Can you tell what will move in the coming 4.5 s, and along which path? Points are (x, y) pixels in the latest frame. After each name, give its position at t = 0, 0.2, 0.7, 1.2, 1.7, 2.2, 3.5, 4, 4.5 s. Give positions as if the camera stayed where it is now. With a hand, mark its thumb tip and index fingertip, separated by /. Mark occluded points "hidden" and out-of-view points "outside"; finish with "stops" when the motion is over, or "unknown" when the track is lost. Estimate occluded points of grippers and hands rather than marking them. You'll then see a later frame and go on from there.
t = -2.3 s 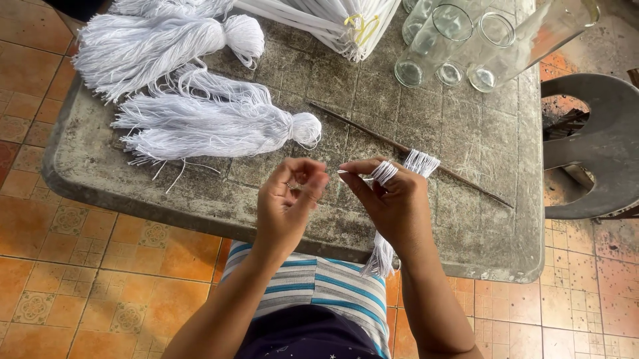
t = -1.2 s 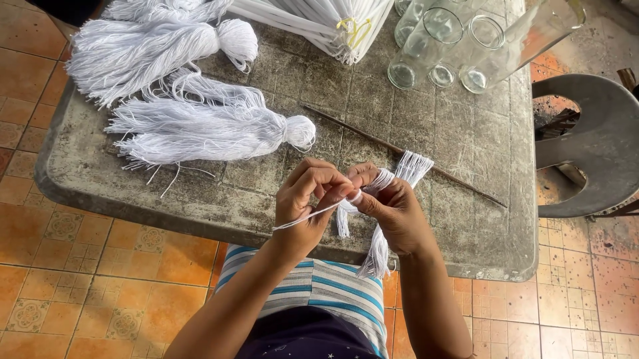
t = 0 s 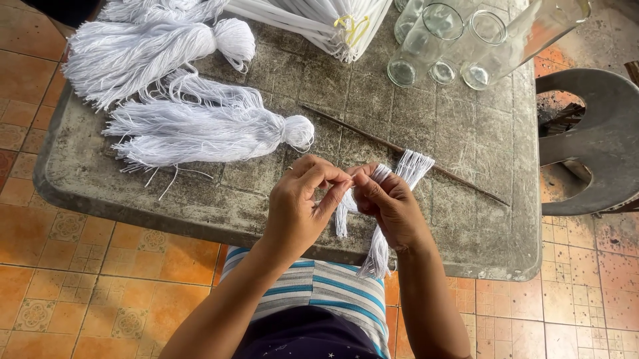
small bunch of white strings: (367, 183) (362, 184) (350, 187) (349, 188) (350, 191) (351, 195) (339, 192) (380, 183) (322, 200)
left hand: (347, 178)/(346, 180) (346, 179)/(343, 181) (341, 175)/(338, 176) (325, 173)/(325, 175) (322, 169)/(323, 174) (321, 169)/(321, 174) (340, 162)/(348, 163) (339, 232)/(338, 247) (294, 138)/(296, 137)
right hand: (357, 174)/(351, 182) (354, 175)/(346, 183) (354, 176)/(339, 183) (355, 175)/(340, 180) (345, 180)/(337, 183) (344, 183)/(341, 185) (361, 168)/(337, 194) (416, 130)/(383, 120) (306, 146)/(315, 139)

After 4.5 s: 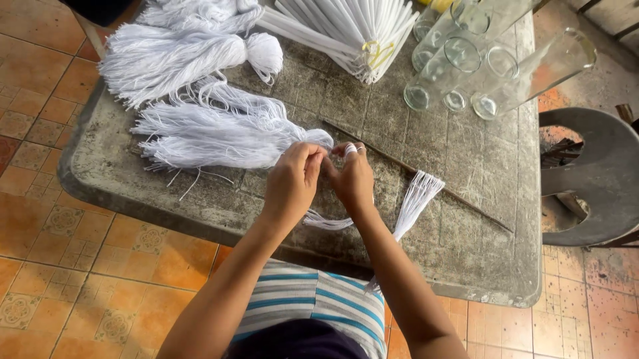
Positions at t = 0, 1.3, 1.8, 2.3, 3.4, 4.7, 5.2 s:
small bunch of white strings: (337, 214) (487, 187) (391, 202) (380, 202) (384, 198) (374, 208) (384, 201)
left hand: (320, 154)/(322, 152) (338, 186)/(336, 198) (348, 185)/(345, 197) (355, 187)/(356, 203) (354, 212)/(347, 201) (354, 194)/(354, 189) (354, 189)/(352, 189)
right hand: (324, 161)/(333, 156) (461, 180)/(472, 175) (361, 204)/(357, 208) (344, 203)/(345, 205) (360, 193)/(355, 190) (342, 212)/(343, 210) (353, 202)/(354, 188)

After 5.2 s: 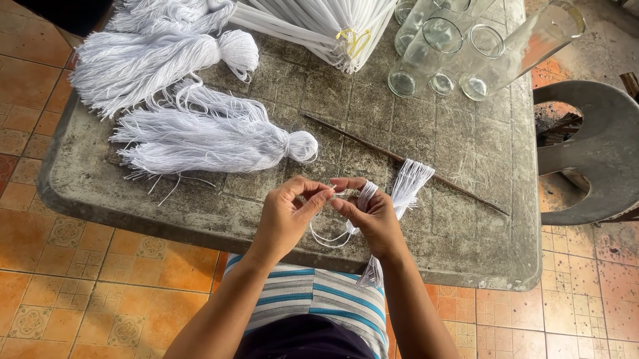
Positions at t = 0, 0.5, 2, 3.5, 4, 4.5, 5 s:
small bunch of white strings: (364, 199) (368, 196) (426, 193) (351, 160) (370, 193) (378, 185) (363, 202)
left hand: (329, 191)/(329, 190) (332, 195)/(332, 194) (296, 188)/(304, 184) (303, 190)/(303, 190) (331, 191)/(331, 187) (353, 211)/(353, 211) (341, 189)/(343, 184)
right hand: (331, 203)/(334, 188) (347, 183)/(341, 188) (434, 151)/(434, 155) (313, 177)/(316, 170) (342, 194)/(347, 192) (355, 173)/(358, 171) (348, 189)/(350, 190)

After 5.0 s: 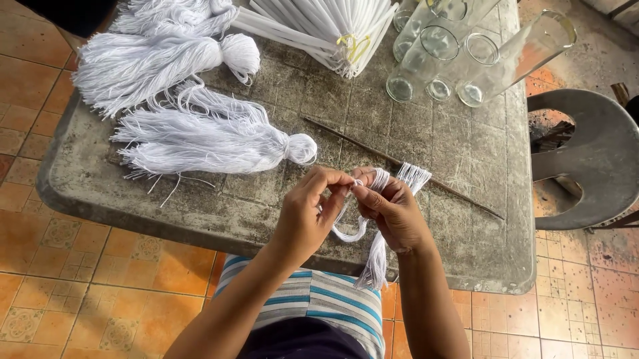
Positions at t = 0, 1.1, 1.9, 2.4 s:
small bunch of white strings: (367, 199) (361, 207) (354, 200) (360, 190)
left hand: (346, 187)/(349, 182) (323, 170)/(329, 174) (332, 176)/(330, 180) (350, 210)/(363, 195)
right hand: (353, 187)/(355, 188) (347, 187)/(345, 186) (350, 184)/(345, 194) (330, 195)/(336, 198)

